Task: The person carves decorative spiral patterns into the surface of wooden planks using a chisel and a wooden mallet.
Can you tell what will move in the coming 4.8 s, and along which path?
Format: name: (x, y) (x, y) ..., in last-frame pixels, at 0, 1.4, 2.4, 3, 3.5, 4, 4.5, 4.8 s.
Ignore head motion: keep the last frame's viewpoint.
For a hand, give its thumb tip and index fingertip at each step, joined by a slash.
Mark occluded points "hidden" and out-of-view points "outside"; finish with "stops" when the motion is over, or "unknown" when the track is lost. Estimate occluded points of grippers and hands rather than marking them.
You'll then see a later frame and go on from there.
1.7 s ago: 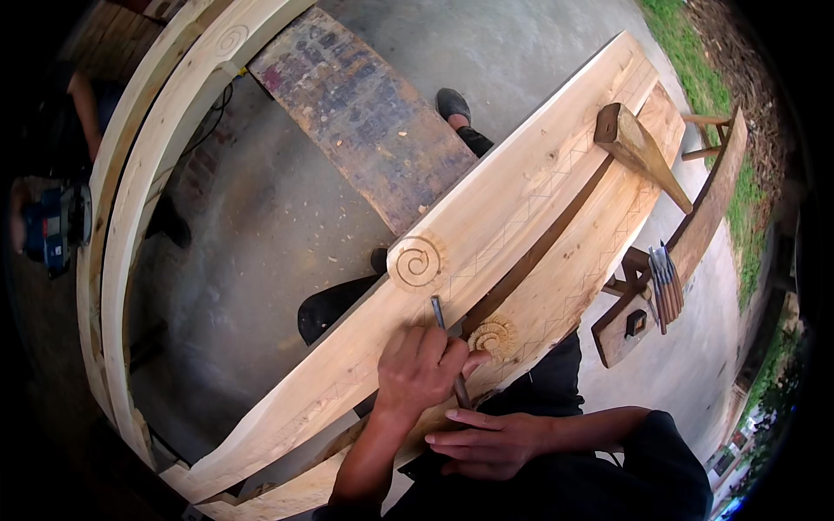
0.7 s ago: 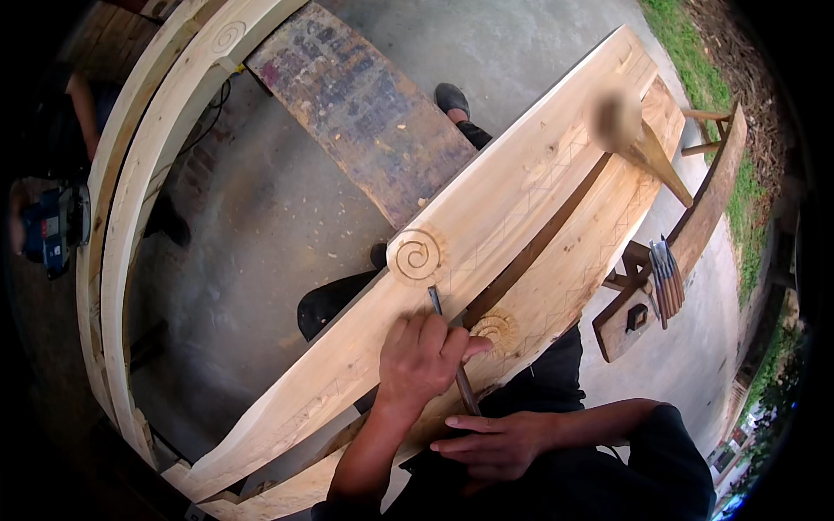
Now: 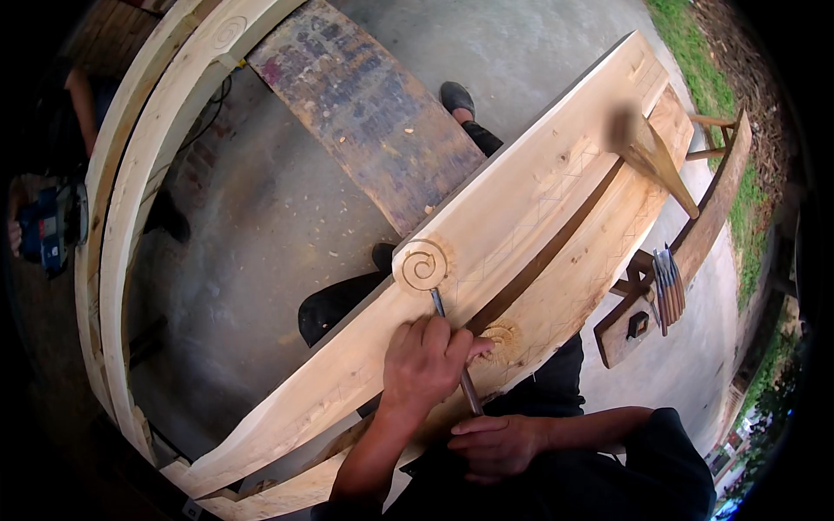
wood-handled carving chisel: (463, 369) (462, 375) (467, 374) (461, 428) (488, 423) (476, 414) (484, 411) (527, 380)
left hand: (489, 340)/(449, 351) (488, 345)/(450, 358) (489, 341)/(458, 353) (450, 380)/(435, 396) (468, 396)/(447, 390) (449, 392)/(439, 381) (453, 387)/(441, 374) (473, 373)/(454, 357)
right hand: (463, 473)/(473, 460) (464, 476)/(471, 465) (476, 467)/(478, 458) (479, 453)/(476, 447) (484, 440)/(477, 444) (475, 428)/(469, 433) (478, 427)/(472, 430) (509, 394)/(507, 389)

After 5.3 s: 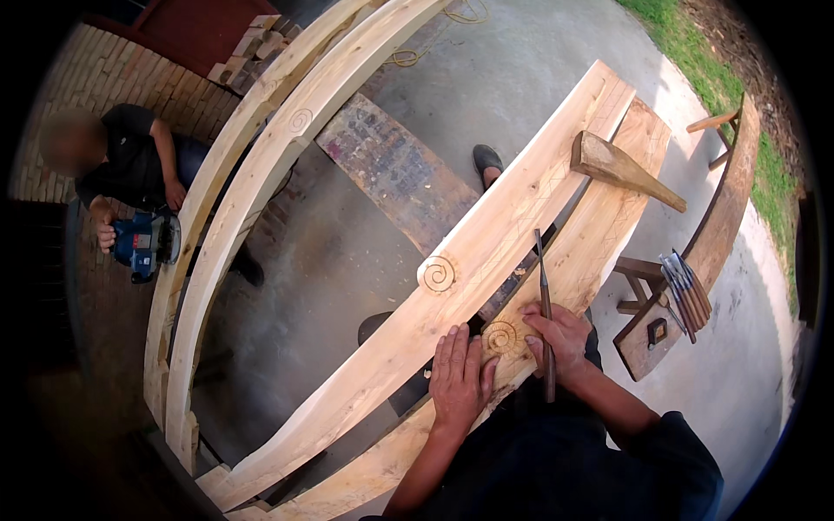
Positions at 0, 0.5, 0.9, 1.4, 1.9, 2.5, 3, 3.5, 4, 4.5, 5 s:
wood-handled carving chisel: (546, 313) (551, 316) (652, 348) (687, 371) (584, 375) (496, 369) (487, 369) stops
left hand: (492, 359)/(477, 337) (495, 372)/(479, 353) (472, 344)/(462, 326) (469, 336)/(464, 322) (487, 352)/(466, 327) (484, 357)/(478, 329) (483, 358)/(479, 329) (496, 352)/(474, 333) stops
right hand: (527, 336)/(529, 319) (518, 359)/(527, 340) (651, 377)/(647, 332) (697, 356)/(677, 359) (576, 403)/(583, 362) (483, 413)/(492, 369) (484, 391)/(485, 366) (470, 423)/(481, 390) (473, 487)/(501, 460) (473, 471)/(496, 456) (478, 468)/(499, 454)

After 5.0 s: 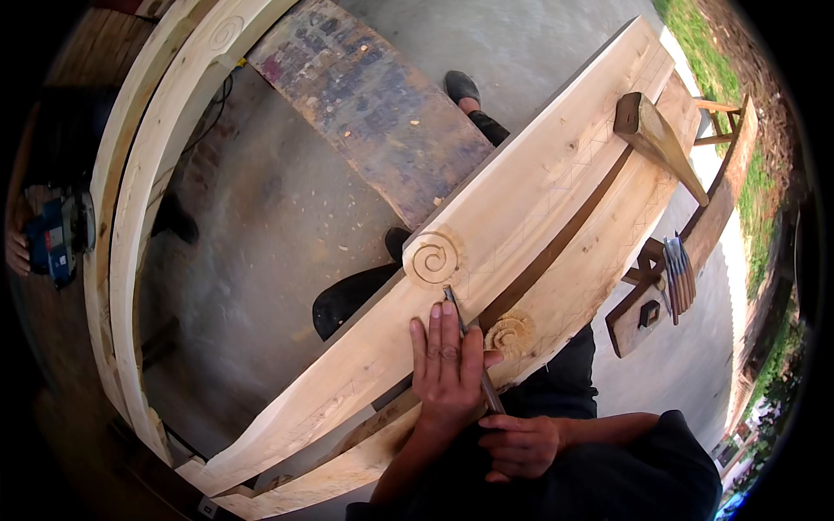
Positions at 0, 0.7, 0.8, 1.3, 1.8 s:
left hand: (500, 346)/(471, 327) (499, 341)/(468, 322) (499, 341)/(469, 322) (487, 353)/(452, 328) (509, 345)/(481, 321)
right hand: (481, 476)/(500, 455) (483, 469)/(500, 449) (484, 470)/(500, 450) (489, 471)/(504, 448) (502, 466)/(514, 446)

